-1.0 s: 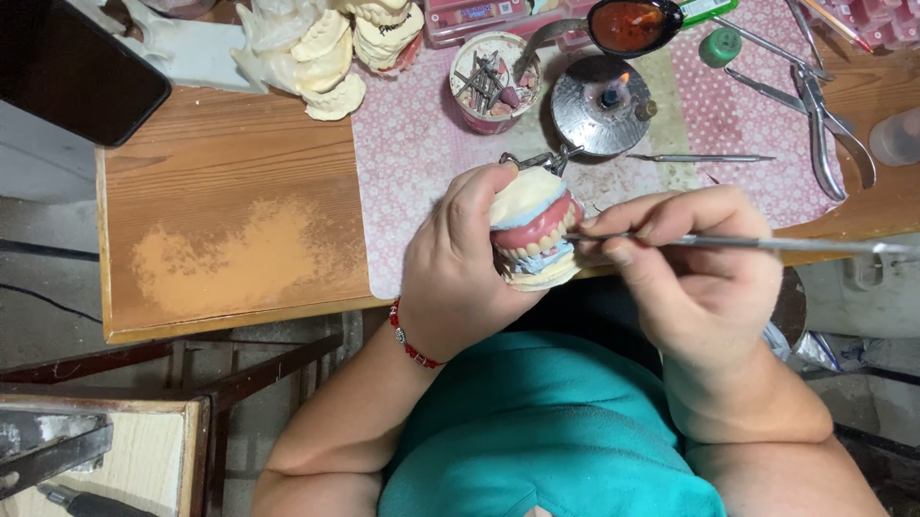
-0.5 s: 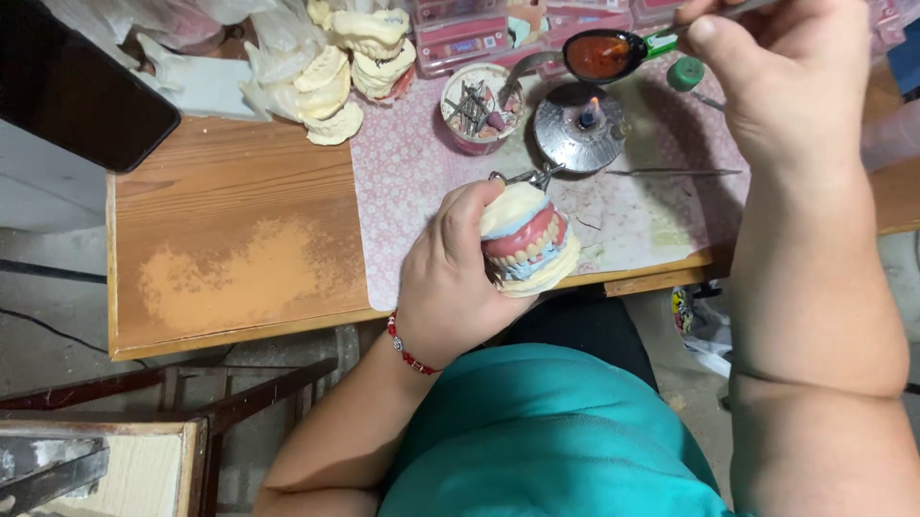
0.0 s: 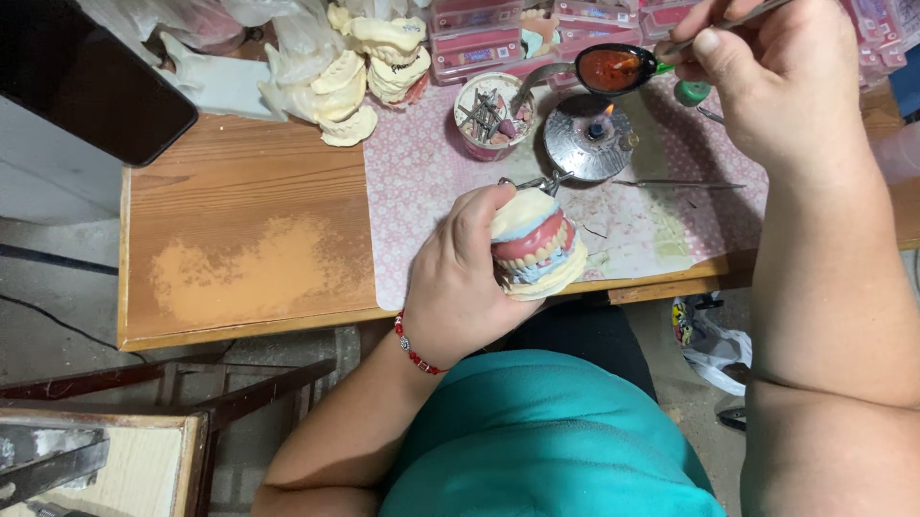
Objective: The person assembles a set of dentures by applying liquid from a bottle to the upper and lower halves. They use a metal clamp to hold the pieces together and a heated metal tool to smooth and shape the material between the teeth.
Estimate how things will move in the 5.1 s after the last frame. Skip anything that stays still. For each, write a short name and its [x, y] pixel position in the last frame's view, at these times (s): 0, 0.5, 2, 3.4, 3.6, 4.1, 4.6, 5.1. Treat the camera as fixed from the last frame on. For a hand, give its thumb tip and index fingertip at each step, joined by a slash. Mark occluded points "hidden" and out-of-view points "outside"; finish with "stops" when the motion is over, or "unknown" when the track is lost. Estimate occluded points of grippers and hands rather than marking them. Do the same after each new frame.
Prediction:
denture model on metal articulator: [536, 244] [537, 245] [571, 229] [562, 254] [560, 256] [554, 264] [548, 260] [544, 254]
long metal wax tool: [730, 24] [732, 24] [711, 139] stops
translucent plastic bottle with nozzle: [898, 152] [898, 152] [784, 215] [686, 262] [694, 254] [694, 263] [682, 262] [723, 229]
left hand: [559, 271]/[503, 192] [561, 272]/[504, 192] [565, 303]/[589, 160] [550, 330]/[587, 186] [543, 333]/[583, 184] [545, 334]/[584, 193] [538, 323]/[576, 189] [534, 313]/[573, 185]
right hand: [704, 36]/[697, 32] [709, 24]/[686, 32] [703, 249]/[750, 183] [618, 313]/[665, 213] [635, 300]/[688, 201] [640, 315]/[695, 211] [632, 315]/[685, 211] [683, 272]/[744, 195]

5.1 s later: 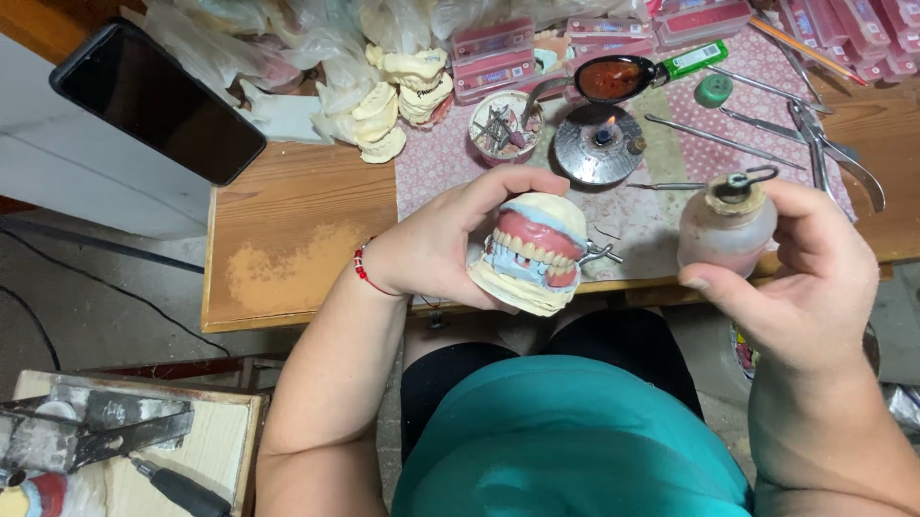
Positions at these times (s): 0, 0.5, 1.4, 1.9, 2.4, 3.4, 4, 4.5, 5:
denture model on metal articulator: [533, 253] [533, 258] [529, 262] [525, 253] [531, 258] outside outside outside outside
translucent plastic bottle with nozzle: [726, 230] [639, 261] [756, 214] [862, 163] [919, 136] stops
left hand: [527, 307]/[556, 190] [520, 324]/[561, 200] [526, 323]/[555, 201] [519, 318]/[540, 186] [557, 306]/[527, 192] outside outside [732, 402]/[770, 396] unknown
right hand: [686, 273]/[748, 196] [611, 319]/[640, 219] [721, 255]/[781, 183] unknown

